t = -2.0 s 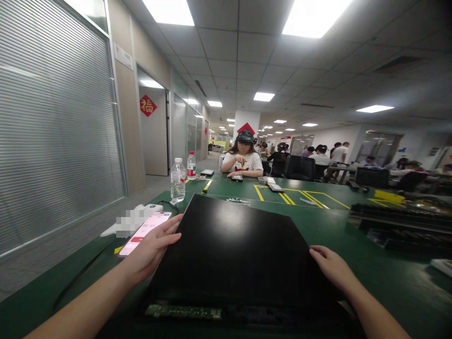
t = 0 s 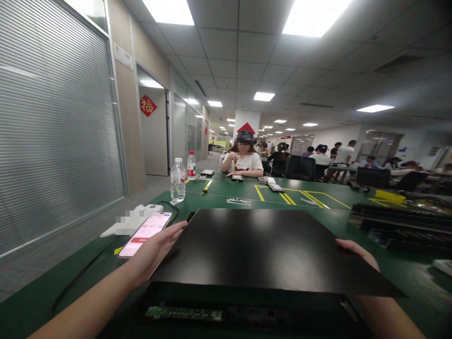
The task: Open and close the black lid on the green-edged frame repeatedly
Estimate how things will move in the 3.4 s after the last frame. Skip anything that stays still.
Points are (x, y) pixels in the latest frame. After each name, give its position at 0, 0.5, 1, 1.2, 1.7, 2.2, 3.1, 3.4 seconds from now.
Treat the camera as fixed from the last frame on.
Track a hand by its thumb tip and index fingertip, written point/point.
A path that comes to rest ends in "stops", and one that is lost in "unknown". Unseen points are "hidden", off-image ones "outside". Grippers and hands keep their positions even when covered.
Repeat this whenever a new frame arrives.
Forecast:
black flat screen panel: (260, 246) (303, 241) (345, 237) (358, 236) (354, 237) (344, 236) (340, 235) (339, 235)
left hand: (180, 225)/(190, 222) (187, 241)/(197, 234) (192, 246)/(201, 241) (194, 248)/(202, 243) (196, 252)/(203, 246) (196, 256)/(203, 248) stops

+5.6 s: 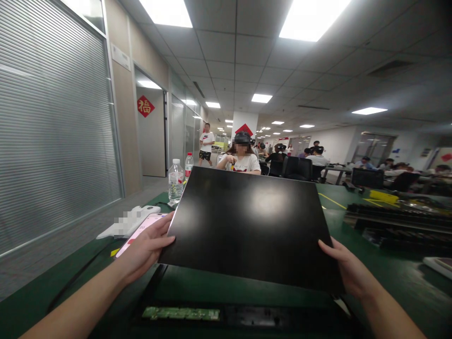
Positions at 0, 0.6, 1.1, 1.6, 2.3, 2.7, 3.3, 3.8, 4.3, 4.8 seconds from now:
black flat screen panel: (249, 225) (244, 232) (240, 242) (239, 246) (239, 247) stops
left hand: (176, 235)/(179, 210) (179, 239)/(178, 220) (180, 242)/(180, 229) (182, 243)/(182, 225) (180, 246)/(182, 229) (181, 247)/(183, 230) (182, 246)/(183, 229) stops
right hand: (317, 245)/(309, 230) (309, 245)/(301, 232) (302, 245)/(296, 247) (302, 247)/(297, 249) (301, 250)/(294, 243) (300, 249)/(298, 246) (301, 251)/(296, 247) (300, 252)/(297, 249) (297, 251)/(294, 247) (299, 251)/(299, 237)

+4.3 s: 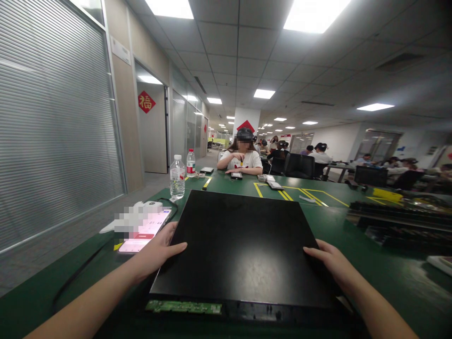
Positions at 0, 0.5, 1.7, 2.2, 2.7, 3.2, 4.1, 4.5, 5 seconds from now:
right hand: (304, 248)/(300, 244) (306, 248)/(304, 234) (313, 242)/(311, 237) (313, 242)/(310, 239) (314, 242)/(311, 239) (314, 241)/(312, 240) (312, 247)/(311, 247) stops

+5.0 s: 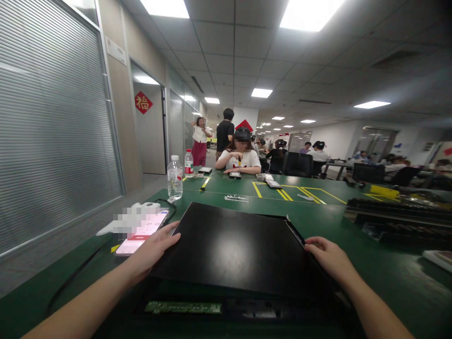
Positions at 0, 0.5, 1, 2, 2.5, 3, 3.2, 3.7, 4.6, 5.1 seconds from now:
left hand: (186, 235)/(185, 221) (186, 234)/(186, 222) (183, 236)/(185, 223) (186, 242)/(185, 227) (188, 240)/(186, 225) (181, 233)/(186, 222) (181, 236)/(186, 223) (182, 233)/(186, 223) (179, 247)/(181, 238) (178, 247)/(179, 238)

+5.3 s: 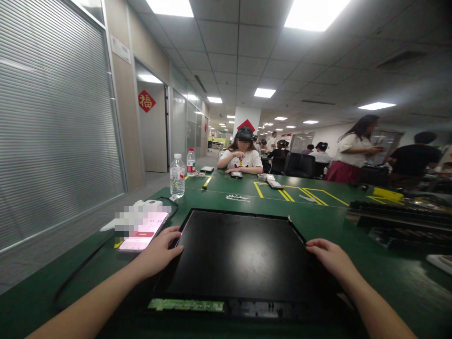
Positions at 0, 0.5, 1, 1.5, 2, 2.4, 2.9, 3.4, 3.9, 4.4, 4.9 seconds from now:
left hand: (184, 245)/(184, 236) (186, 251)/(191, 233) (182, 287)/(200, 253) (174, 292)/(200, 254) (171, 289)/(200, 256) (170, 288)/(199, 258) (171, 288)/(202, 255) (172, 291)/(202, 254) (169, 291)/(197, 257) (171, 289)/(198, 260) (183, 273)/(197, 254)
right hand: (310, 246)/(306, 246) (311, 247)/(307, 247) (311, 248)/(307, 247) (312, 249)/(307, 247) (311, 250)/(306, 248) (312, 250)/(307, 248) (316, 248)/(309, 247) (323, 255)/(311, 247) (320, 254)/(309, 250) (319, 254)/(309, 251) (315, 251)/(307, 249)

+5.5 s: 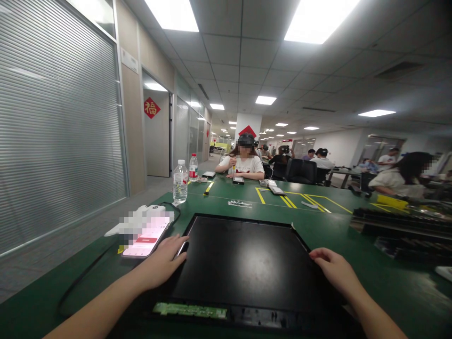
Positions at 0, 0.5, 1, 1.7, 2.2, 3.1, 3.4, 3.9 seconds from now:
black flat screen panel: (244, 260) (244, 260) (246, 255) (245, 254) (245, 255) (248, 252) stops
black monitor frame with green circuit board: (242, 315) (241, 315) (243, 308) (244, 305) (243, 306) (249, 308) (247, 311) (247, 314)
left hand: (186, 253)/(189, 238) (176, 251)/(189, 239) (183, 242)/(191, 226) (188, 242)/(184, 226) (191, 245)/(187, 229) (195, 237)/(193, 225) stops

